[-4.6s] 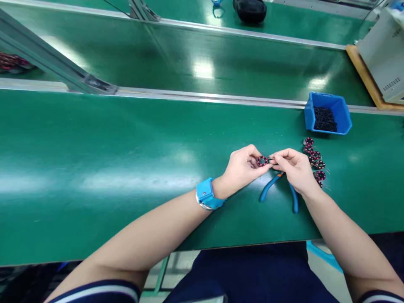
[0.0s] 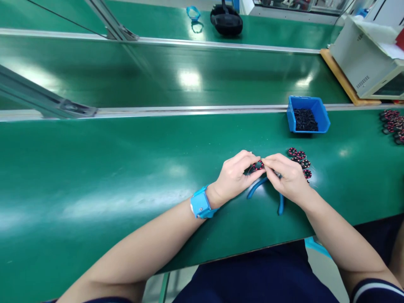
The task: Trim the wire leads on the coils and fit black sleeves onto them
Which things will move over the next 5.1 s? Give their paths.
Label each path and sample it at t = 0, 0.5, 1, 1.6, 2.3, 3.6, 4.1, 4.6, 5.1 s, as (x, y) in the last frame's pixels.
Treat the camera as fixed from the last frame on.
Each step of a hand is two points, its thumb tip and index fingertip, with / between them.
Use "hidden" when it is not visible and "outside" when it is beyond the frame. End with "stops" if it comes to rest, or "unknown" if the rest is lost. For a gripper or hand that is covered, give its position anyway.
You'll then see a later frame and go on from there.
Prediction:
red and black wound coil: (258, 166) hidden hidden (260, 151) stops
red and black wound coil: hidden hidden hidden (255, 181) (254, 179) (255, 177) (255, 177) (259, 180) (251, 161)
right hand: (269, 168)/(261, 166) (297, 110)/(295, 110) (304, 106)/(302, 112) (272, 172)/(271, 175) (265, 175)/(266, 178) (268, 175)/(265, 176) (266, 178)/(261, 182) (267, 178)/(260, 179) (300, 138)/(296, 123)

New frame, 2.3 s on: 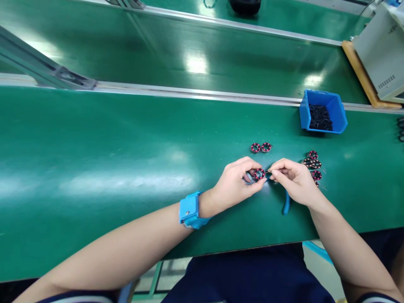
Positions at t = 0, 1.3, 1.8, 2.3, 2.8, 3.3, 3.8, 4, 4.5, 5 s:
red and black wound coil: (259, 175) (260, 173) (260, 173) (264, 176) (257, 156) (250, 142) stops
red and black wound coil: hidden hidden hidden hidden hidden hidden (291, 140) (275, 150) (260, 171) (259, 171)
left hand: (264, 179)/(264, 173) (266, 181)/(265, 169) (265, 181)/(266, 169) (269, 183)/(269, 173) (262, 162)/(259, 154) (302, 153)/(317, 155) (289, 147)/(291, 147) (283, 157)/(279, 147) (266, 179)/(264, 170) (266, 178)/(263, 168)
right hand: (271, 172)/(271, 175) (275, 173)/(271, 173) (272, 176)/(266, 179) (272, 176)/(265, 175) (312, 137)/(309, 120) (313, 118)/(310, 118) (316, 117)/(312, 116) (317, 117)/(313, 114) (272, 171)/(274, 167) (271, 166)/(274, 165)

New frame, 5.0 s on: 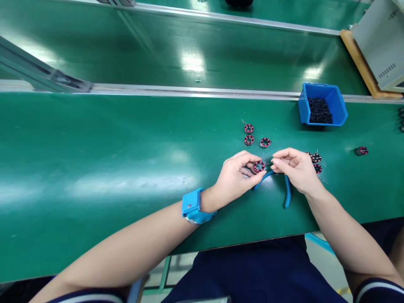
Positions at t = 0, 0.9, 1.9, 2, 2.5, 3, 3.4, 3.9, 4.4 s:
red and black wound coil: (259, 167) (259, 167) (260, 167) (261, 168) (260, 169) (247, 149) stops
copper and black wound coil: hidden hidden hidden hidden hidden hidden (299, 161) (258, 172) (257, 174)
left hand: (266, 174)/(263, 164) (266, 174)/(263, 165) (267, 175)/(266, 164) (266, 175)/(267, 165) (265, 175)/(265, 166) (255, 153)/(258, 140) (301, 168)/(301, 159) (264, 178)/(264, 168) (257, 174)/(263, 172)
right hand: (271, 161)/(274, 160) (270, 165)/(273, 160) (272, 167)/(266, 170) (271, 167)/(265, 170) (270, 171)/(259, 166) (274, 151)/(272, 155) (326, 126)/(329, 127) (272, 166)/(269, 165) (266, 171)/(266, 169)

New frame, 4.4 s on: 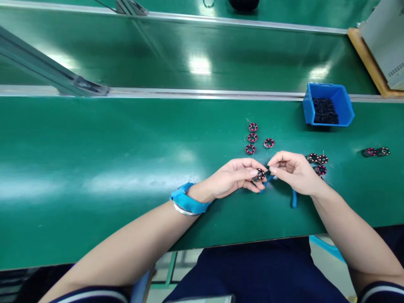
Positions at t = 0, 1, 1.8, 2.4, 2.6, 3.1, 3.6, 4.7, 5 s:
copper and black wound coil: (261, 174) (260, 173) (261, 174) (252, 157) stops
copper and black wound coil: hidden hidden hidden (315, 157) (315, 157) (282, 159) (258, 175) (262, 176) (264, 178)
small black sleeve: hidden hidden hidden hidden hidden (315, 112) (268, 171) (269, 174) (270, 175)
left hand: (261, 174)/(266, 172) (261, 173)/(262, 171) (261, 174)/(260, 169) (261, 154)/(265, 146) (309, 169)/(316, 147) (289, 163)/(285, 158) (268, 179)/(267, 172) (269, 182)/(267, 172) (271, 185)/(269, 177)
right hand: (269, 171)/(270, 169) (273, 173)/(268, 176) (268, 179)/(259, 176) (316, 116)/(314, 115) (318, 115)/(316, 111) (319, 113)/(314, 111) (273, 172)/(270, 170) (275, 176)/(270, 177) (273, 177)/(270, 181)

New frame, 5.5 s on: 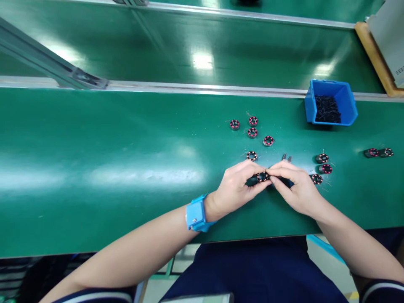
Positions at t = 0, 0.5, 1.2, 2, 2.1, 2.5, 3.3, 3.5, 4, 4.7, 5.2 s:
copper and black wound coil: (263, 177) (264, 176) (267, 179) (257, 154) (257, 152) (255, 147) stops
copper and black wound coil: (322, 158) (322, 158) (322, 158) (322, 158) (322, 158) (322, 158) (302, 153) (267, 161) (261, 163) stops
small black sleeve: hidden hidden hidden hidden hidden hidden (330, 146) (306, 149) (269, 157) stops
left hand: (271, 182)/(268, 174) (271, 180)/(270, 173) (270, 182)/(271, 178) (265, 157)/(264, 153) (265, 158)/(264, 151) (315, 161)/(317, 153) (306, 161)/(299, 150) (270, 170)/(267, 159) (263, 173)/(266, 161) (263, 174)/(269, 162) (262, 174)/(269, 162)
right hand: (272, 179)/(261, 178) (274, 177)/(263, 178) (274, 177)/(269, 182) (319, 119)/(317, 114) (320, 119)/(317, 113) (322, 113)/(318, 112) (330, 140)/(334, 145) (307, 146)/(310, 146) (269, 155)/(272, 152) stops

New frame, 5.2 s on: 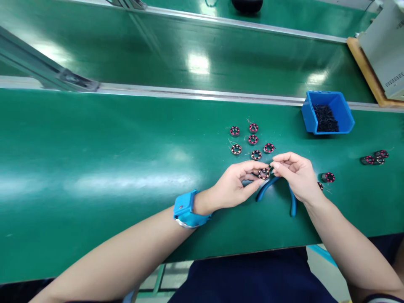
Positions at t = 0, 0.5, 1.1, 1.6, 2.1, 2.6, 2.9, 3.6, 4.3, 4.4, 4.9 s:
copper and black wound coil: (264, 173) (264, 173) (266, 176) (263, 168) (257, 154) stops
copper and black wound coil: (320, 186) (320, 186) (320, 186) (320, 186) (320, 186) (277, 179) (264, 172) stops
small black sleeve: hidden hidden hidden hidden hidden (316, 127) (272, 169) (273, 169) (270, 170) stops
left hand: (264, 182)/(271, 170) (264, 182)/(265, 161) (265, 186)/(269, 156) (262, 174)/(268, 151) (322, 205)/(306, 184) (279, 189)/(281, 175) (267, 183)/(269, 170) (264, 183)/(270, 171) (266, 184)/(269, 168) (266, 183)/(268, 169) (267, 184)/(270, 174)
right hand: (272, 164)/(273, 161) (278, 169)/(270, 161) (273, 173)/(268, 177) (289, 163)/(281, 157) (316, 126)/(316, 117) (317, 126)/(317, 125) (269, 172)/(274, 167) (273, 169)/(278, 166) (272, 172)/(274, 168) (276, 172)/(273, 163) (274, 173)/(267, 176)

